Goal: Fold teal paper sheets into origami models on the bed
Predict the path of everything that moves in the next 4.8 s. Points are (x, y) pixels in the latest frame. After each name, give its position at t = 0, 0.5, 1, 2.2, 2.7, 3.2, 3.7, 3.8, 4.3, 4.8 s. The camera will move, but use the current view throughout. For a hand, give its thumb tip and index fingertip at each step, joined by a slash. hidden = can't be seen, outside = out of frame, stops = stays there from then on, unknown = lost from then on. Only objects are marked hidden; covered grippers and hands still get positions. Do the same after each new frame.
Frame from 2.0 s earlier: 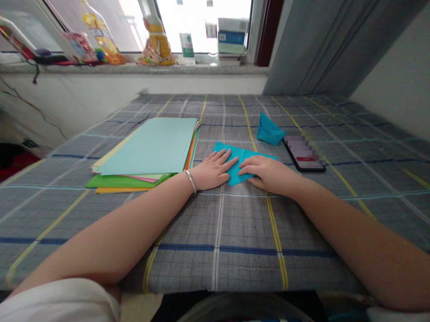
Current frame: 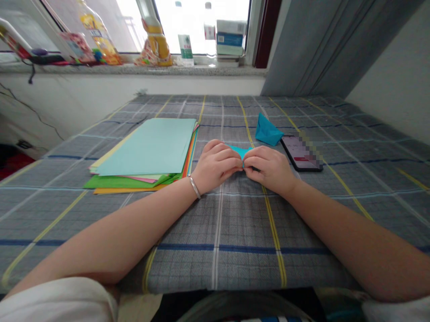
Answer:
teal paper sheet, partly folded: (242, 155) (242, 155) (242, 151) (239, 148) (242, 147) (246, 160) (245, 160) (244, 159) (241, 160) (239, 167)
left hand: (243, 167)/(239, 169) (241, 165)/(236, 166) (231, 152)/(226, 154) (221, 157)/(216, 157) (217, 146)/(212, 149) (222, 154)/(222, 148) (234, 174)/(241, 166) (230, 169)/(237, 165) (223, 158)/(231, 157) (218, 151)/(228, 158)
right hand: (245, 165)/(244, 170) (250, 163)/(248, 168) (262, 156)/(260, 159) (272, 154)/(270, 154) (263, 150)/(262, 148) (255, 158)/(255, 146) (250, 159)/(253, 142) (254, 157)/(257, 139) (266, 153)/(256, 151) (257, 162)/(253, 158)

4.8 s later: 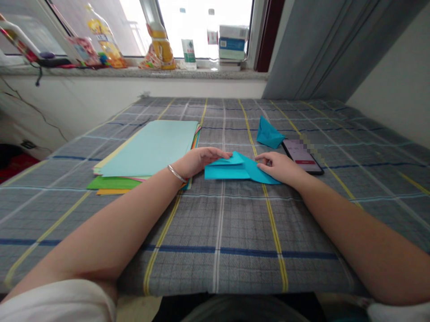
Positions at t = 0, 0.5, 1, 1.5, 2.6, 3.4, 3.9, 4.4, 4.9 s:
left hand: (220, 154)/(229, 160) (232, 176)/(239, 166) (236, 179)/(242, 164) (239, 177)/(239, 161) unknown
right hand: (258, 165)/(254, 161) (259, 165)/(254, 161) (250, 167)/(243, 157) (242, 182)/(238, 161) (259, 178)/(258, 174) (255, 187)/(250, 181) (259, 180)/(247, 180) (252, 184)/(245, 187) (253, 176)/(252, 177)

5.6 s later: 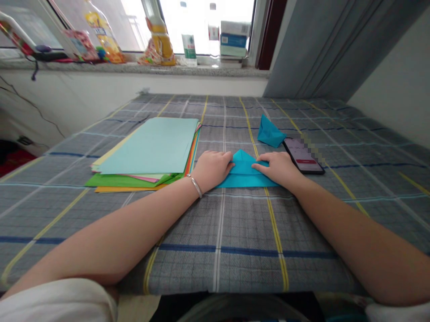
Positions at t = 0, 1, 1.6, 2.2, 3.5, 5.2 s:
left hand: (233, 165)/(228, 163) (245, 181)/(249, 174) (248, 191)/(255, 172) (248, 192)/(258, 174) (247, 192)/(255, 177) (235, 187)/(236, 180)
right hand: (252, 165)/(255, 163) (252, 166)/(255, 165) (270, 169)/(266, 162) (271, 169)/(266, 164) (267, 173)/(263, 155) (253, 173)/(250, 165)

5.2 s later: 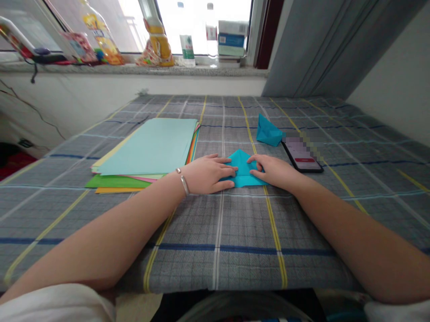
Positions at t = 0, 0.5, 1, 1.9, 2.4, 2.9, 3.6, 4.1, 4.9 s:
teal paper sheet, partly folded: (243, 171) (240, 171) (238, 172) (242, 171) (242, 171) (243, 172) (243, 156) (248, 153) (249, 150)
right hand: (252, 172)/(249, 164) (242, 171)/(248, 158) (244, 173)/(251, 156) (275, 172)/(265, 160) (263, 164)/(267, 164) (264, 164)/(267, 163) (250, 168)/(248, 157) (243, 173)/(242, 162) (268, 149)/(270, 139)

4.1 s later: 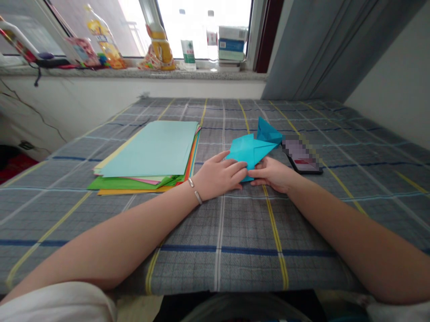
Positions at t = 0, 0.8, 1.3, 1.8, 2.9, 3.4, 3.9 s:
teal paper sheet, partly folded: (248, 155) (250, 152) (244, 156) (242, 172) (241, 169) (241, 165) (241, 165)
left hand: (245, 186)/(244, 174) (222, 164)/(221, 162) (213, 153)/(214, 146) (215, 165)/(225, 157) (234, 185)/(233, 177) (230, 166)/(223, 170) (230, 166)/(223, 166)
right hand: (243, 174)/(243, 164) (267, 151)/(270, 141) (266, 150)/(265, 146) (261, 164)/(258, 161) (255, 184)/(250, 177) (255, 166)/(256, 162) (254, 167)/(256, 164)

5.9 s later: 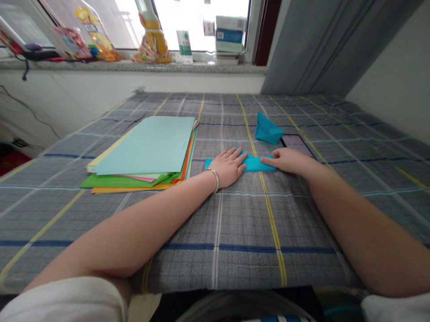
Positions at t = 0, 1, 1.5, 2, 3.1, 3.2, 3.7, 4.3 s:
teal paper sheet, partly folded: (245, 163) (244, 162) (245, 163) (245, 163) (239, 160) (238, 159) stops
left hand: (246, 165)/(247, 154) (246, 166)/(246, 153) (247, 169)/(246, 153) (247, 169)/(246, 153) (244, 170)/(240, 150) (239, 170)/(236, 148) (220, 171)/(220, 146) (207, 171)/(212, 147)
right hand: (260, 161)/(273, 165) (246, 170)/(250, 159) (261, 173)/(261, 161) (269, 173)/(269, 163) (246, 167)/(249, 166) (243, 169)/(249, 166) (240, 171)/(250, 166) (252, 172)/(263, 166)

